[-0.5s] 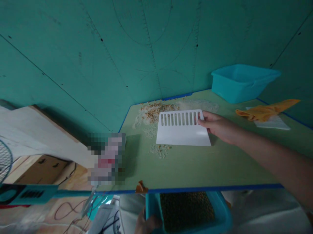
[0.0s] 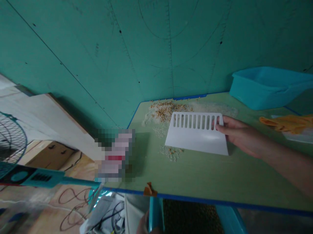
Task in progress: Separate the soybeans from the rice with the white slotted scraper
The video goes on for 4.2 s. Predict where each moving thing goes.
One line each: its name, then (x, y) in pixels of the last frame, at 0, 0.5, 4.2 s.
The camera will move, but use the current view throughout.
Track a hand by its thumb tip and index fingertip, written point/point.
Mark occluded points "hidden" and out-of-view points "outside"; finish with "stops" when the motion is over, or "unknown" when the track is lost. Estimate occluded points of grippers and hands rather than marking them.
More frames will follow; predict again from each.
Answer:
white slotted scraper: (197, 133) (199, 134) (194, 140)
teal tub holding beans: hidden outside (153, 228)
right hand: (212, 126)/(207, 124) (216, 129)/(212, 125) (231, 142)/(218, 143)

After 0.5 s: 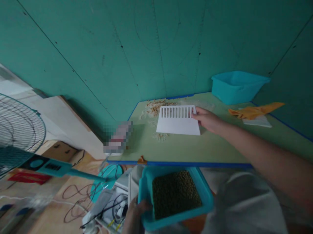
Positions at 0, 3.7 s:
white slotted scraper: (179, 121) (171, 122)
teal tub holding beans: (175, 196) (144, 187)
left hand: (152, 201)/(155, 196) (135, 209)/(134, 205)
right hand: (190, 116)/(188, 113) (189, 119)/(186, 123)

